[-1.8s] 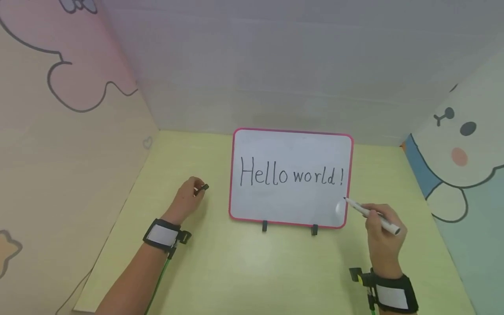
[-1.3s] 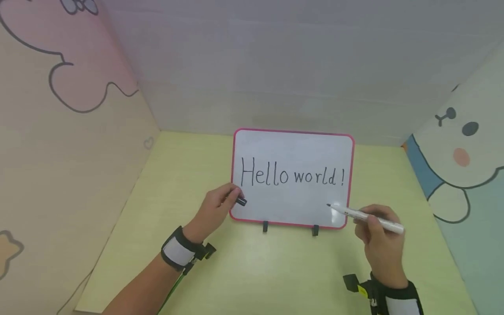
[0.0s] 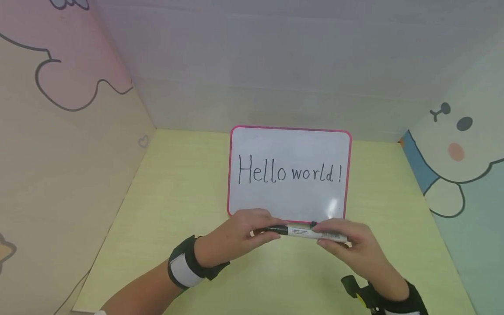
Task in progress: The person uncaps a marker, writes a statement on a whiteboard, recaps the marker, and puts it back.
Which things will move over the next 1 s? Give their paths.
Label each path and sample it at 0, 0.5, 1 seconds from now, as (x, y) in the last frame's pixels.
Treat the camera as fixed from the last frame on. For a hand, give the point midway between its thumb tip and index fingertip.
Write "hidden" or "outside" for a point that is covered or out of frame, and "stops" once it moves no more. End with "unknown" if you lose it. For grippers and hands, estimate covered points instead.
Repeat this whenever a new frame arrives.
white whiteboard marker: (313, 234) (303, 240) hidden
right hand: (317, 237) (304, 242) unknown

